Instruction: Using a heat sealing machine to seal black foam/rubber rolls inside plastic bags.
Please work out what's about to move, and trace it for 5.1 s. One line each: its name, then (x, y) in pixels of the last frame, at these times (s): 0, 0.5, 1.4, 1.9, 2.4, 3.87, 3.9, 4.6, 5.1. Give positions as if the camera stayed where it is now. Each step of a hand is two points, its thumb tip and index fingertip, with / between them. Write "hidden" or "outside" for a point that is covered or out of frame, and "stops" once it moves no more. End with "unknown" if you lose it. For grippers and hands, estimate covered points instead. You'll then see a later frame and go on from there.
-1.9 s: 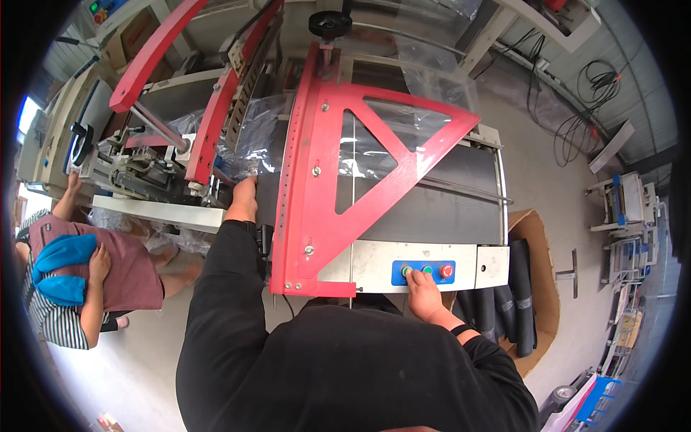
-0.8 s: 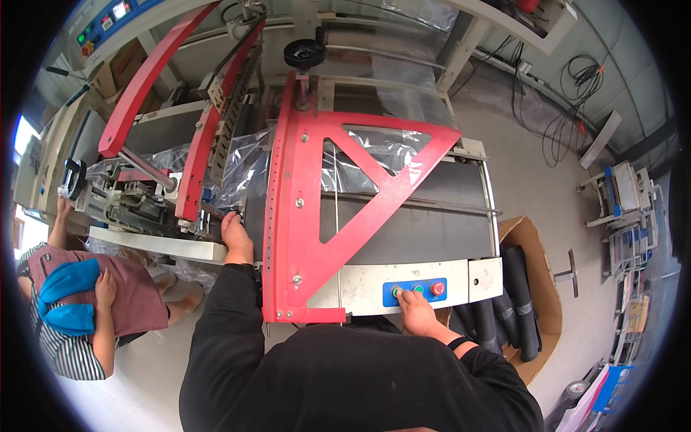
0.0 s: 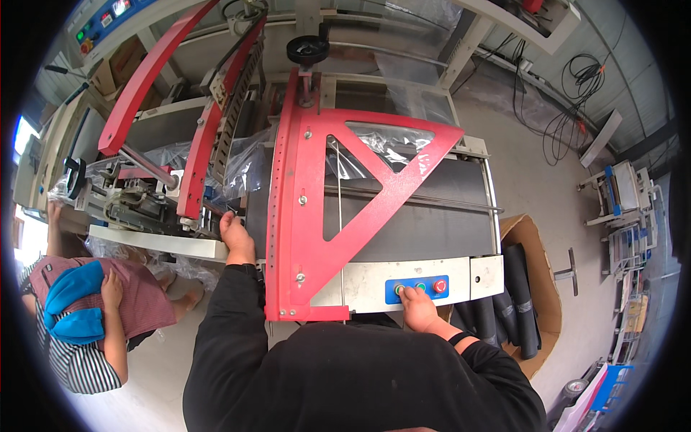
left hand: (236, 218)/(231, 211) (248, 209)/(252, 209) (248, 209)/(254, 205) (239, 215)/(235, 208) (241, 216)/(239, 210) (242, 237)/(245, 233) (242, 238)/(245, 233) (244, 242)/(246, 238) (238, 246)/(241, 239)
right hand: (407, 306)/(402, 290) (407, 307)/(402, 292) (410, 303)/(404, 288) (407, 304)/(402, 291) (407, 306)/(401, 291) (413, 302)/(409, 286) (415, 300)/(412, 283) (425, 296)/(424, 286) (422, 294)/(420, 288)

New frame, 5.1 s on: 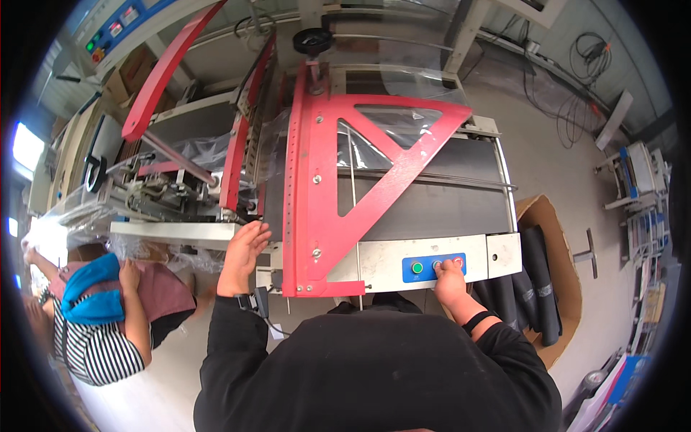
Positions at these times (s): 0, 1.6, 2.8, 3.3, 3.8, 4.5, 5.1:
black foam roll: (503, 300) (503, 300) (508, 303) (505, 296) (555, 295) (576, 319) (556, 227)
right hand: (440, 273)/(438, 267) (450, 285)/(459, 269) (499, 316)/(516, 305) (503, 314)/(516, 296) (544, 323)/(560, 298) (551, 353)/(596, 309) (571, 258)/(582, 222)

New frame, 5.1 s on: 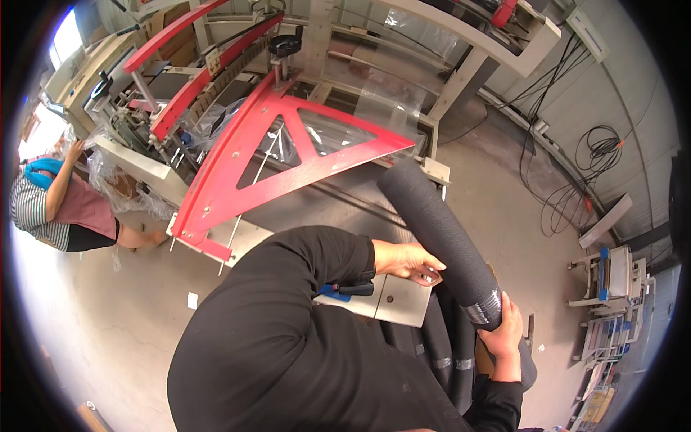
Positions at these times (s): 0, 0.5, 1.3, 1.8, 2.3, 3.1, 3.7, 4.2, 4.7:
black foam roll: (473, 289) (458, 236) (401, 189) (384, 196) (354, 186) (308, 170) hidden hidden hidden
left hand: (444, 267)/(447, 266) (376, 243)/(377, 230) (220, 132)/(233, 153) (225, 135)/(237, 161) (218, 156)/(221, 163) (217, 146)/(222, 153) (155, 169)/(166, 172) (133, 195)/(147, 189) (121, 212)/(139, 199)
right hand: (485, 330)/(508, 294) (484, 265)/(487, 231) (428, 214)/(424, 177) (450, 238)/(465, 196) (431, 223)/(453, 189) (385, 185)/(398, 169) (416, 143)/(401, 141) (441, 140)/(417, 142) (443, 133)/(420, 139)

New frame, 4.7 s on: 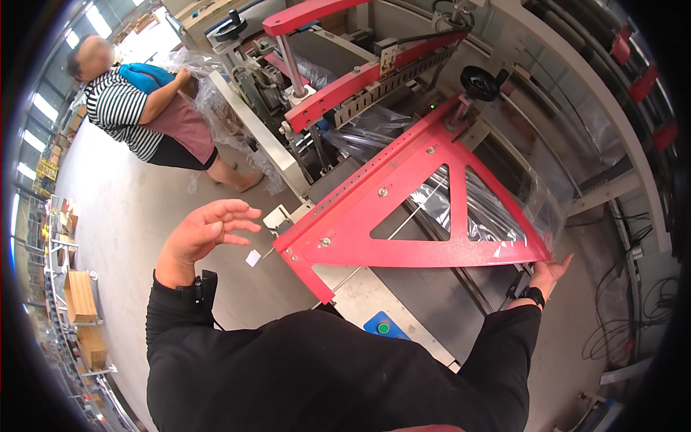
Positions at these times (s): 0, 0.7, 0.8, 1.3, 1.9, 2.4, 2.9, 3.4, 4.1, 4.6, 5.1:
black foam roll: hidden hidden hidden hidden outside (458, 428) (458, 418) outside (475, 414) (465, 410) (473, 403)
clear plastic film: (367, 134) (367, 134) (367, 134) (367, 134) (367, 134) (367, 134) (367, 134) (367, 134) (367, 134) (513, 196) (514, 198)
left hand: (220, 226)/(247, 205) (197, 272)/(240, 235) (195, 275)/(239, 237) (240, 284)/(301, 262) (388, 416)/(395, 399) (277, 331)/(267, 324) (316, 351)/(303, 340) (416, 428)/(429, 410) (503, 143)/(503, 131) (481, 189)/(474, 167) (482, 196)/(480, 184)
right hand: (570, 250)/(547, 241) (567, 260)/(543, 255) (567, 263)/(543, 260) (550, 357)/(539, 352) (404, 419)/(415, 422) outside outside/(459, 430) outside outside/(456, 431) outside (430, 430)/(454, 426)

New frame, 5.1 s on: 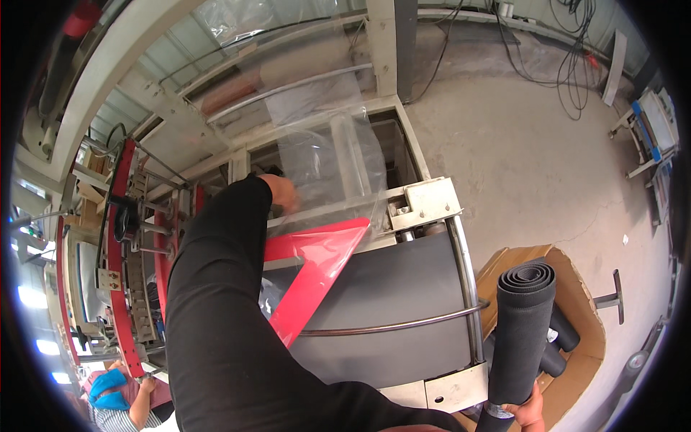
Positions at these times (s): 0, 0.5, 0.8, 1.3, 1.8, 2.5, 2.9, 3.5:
black foam roll: (515, 362) (523, 362) (537, 365) (504, 329) (497, 290) (405, 304) (388, 289) (372, 269)
clear plastic film: (324, 167) (274, 254) (274, 254) (274, 254) (274, 254) (274, 254) (274, 254) (192, 292)
left hand: (294, 214)/(285, 204) (264, 205)/(245, 192) (291, 321)/(281, 277) (317, 362)/(305, 333) (286, 352)/(291, 333) (290, 336)/(292, 324) (305, 382)/(317, 371) (171, 316)/(206, 313)
right hand: (502, 410)/(528, 378) (516, 402)/(541, 368) (542, 386)/(566, 347) (551, 329)/(545, 286) (564, 294)/(541, 247) (464, 297)/(427, 250) (458, 290)/(437, 234) (496, 288)/(498, 228)

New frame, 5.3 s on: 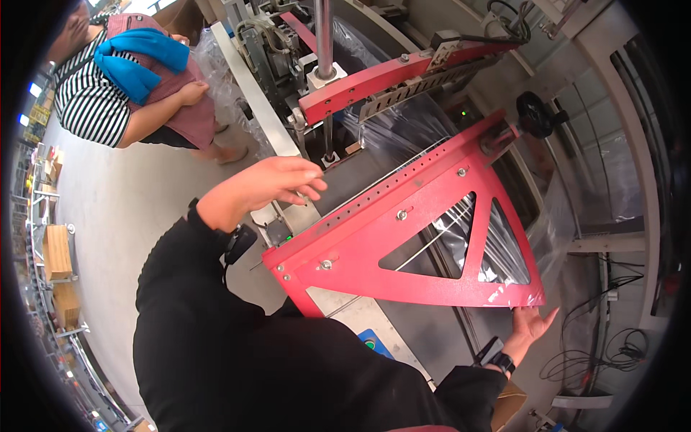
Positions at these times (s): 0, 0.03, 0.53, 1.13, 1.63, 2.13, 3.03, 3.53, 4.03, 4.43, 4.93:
left hand: (314, 172)/(320, 177) (306, 172)/(314, 176) (271, 204)/(290, 198) (256, 259)/(283, 239) (207, 314)/(246, 263) (263, 331)/(310, 288) outside/(419, 420) outside/(371, 413) (252, 419)/(242, 364) (104, 161)/(123, 135) unknown
right hand: (555, 304)/(537, 287) (556, 301)/(538, 282) (556, 291)/(537, 277) (556, 307)/(533, 298) (541, 375)/(525, 363) outside outside (433, 419)/(427, 415) (418, 409)/(414, 405) (372, 397)/(364, 396) (357, 373)/(355, 371)

